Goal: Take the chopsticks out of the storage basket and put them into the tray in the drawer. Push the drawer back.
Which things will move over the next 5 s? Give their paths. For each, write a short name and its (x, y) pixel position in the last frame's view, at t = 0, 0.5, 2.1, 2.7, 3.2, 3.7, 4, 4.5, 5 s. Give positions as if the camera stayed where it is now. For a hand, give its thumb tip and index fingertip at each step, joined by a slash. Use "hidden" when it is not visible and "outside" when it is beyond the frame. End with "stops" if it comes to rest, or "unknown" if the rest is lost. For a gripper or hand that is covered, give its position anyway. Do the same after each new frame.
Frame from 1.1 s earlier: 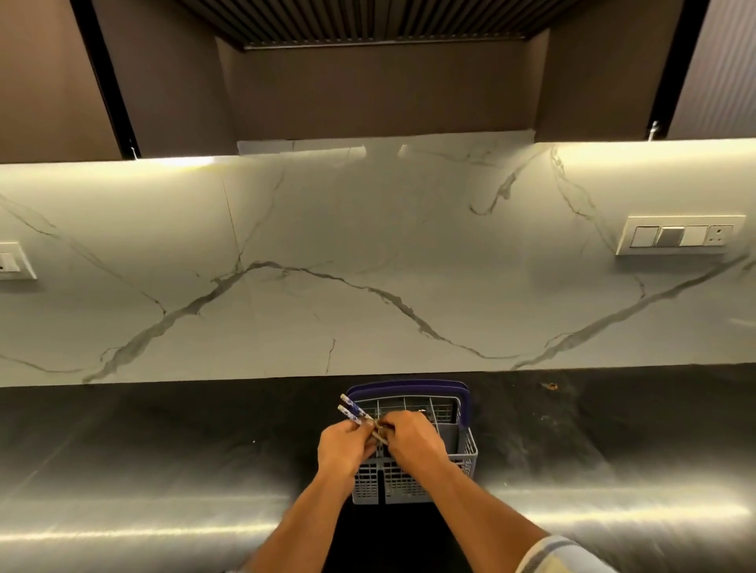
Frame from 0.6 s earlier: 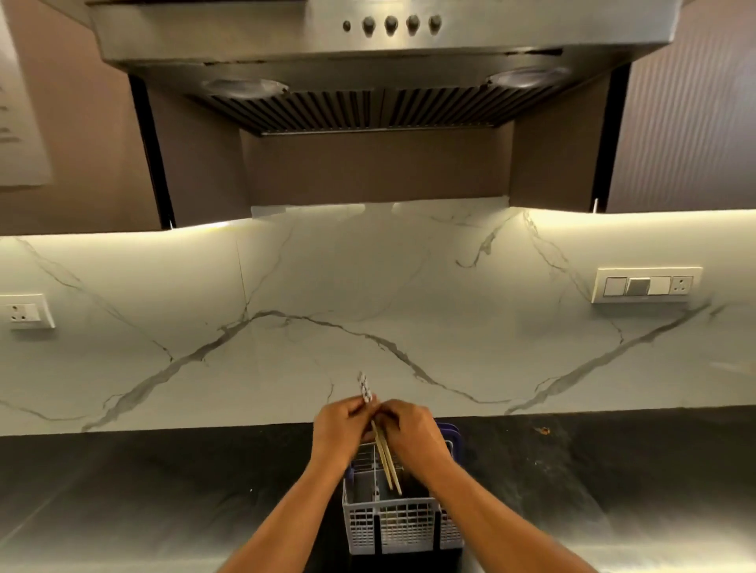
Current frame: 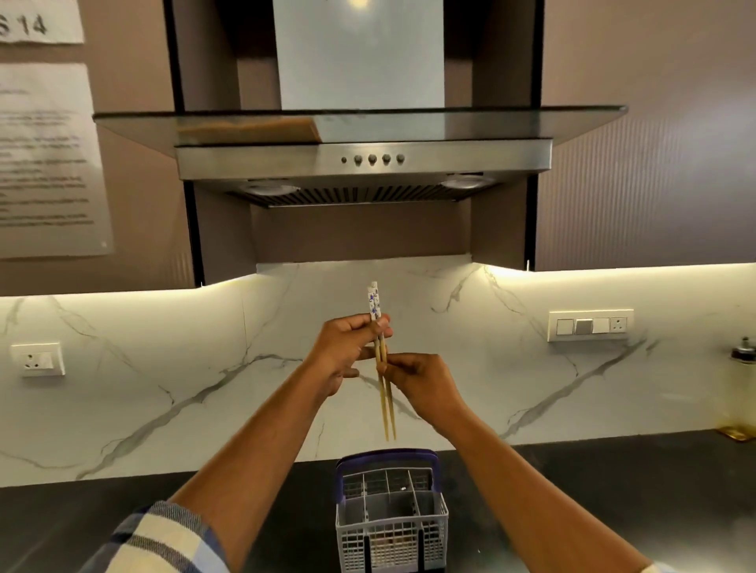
wooden chopstick with blue-and-white top: (379, 360) (389, 362) outside outside outside outside hidden hidden hidden
wooden chopstick with blue-and-white top: (385, 360) (394, 362) outside outside outside outside hidden hidden hidden
left hand: (386, 318)/(390, 319) (392, 336)/(398, 329) outside outside outside outside outside outside outside
right hand: (381, 364)/(375, 361) (393, 360)/(382, 364) outside outside outside outside outside outside outside

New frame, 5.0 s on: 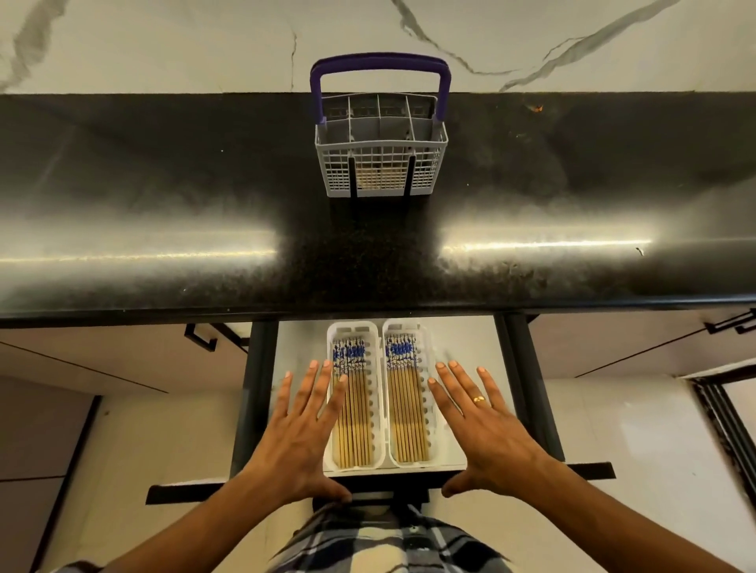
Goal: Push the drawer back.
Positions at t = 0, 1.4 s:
kitchen drawer with white interior and black sides: (384, 402) (379, 327)
left hand: (356, 499)/(335, 384) (335, 315)/(331, 262)
right hand: (435, 484)/(431, 373) (426, 318)/(437, 256)

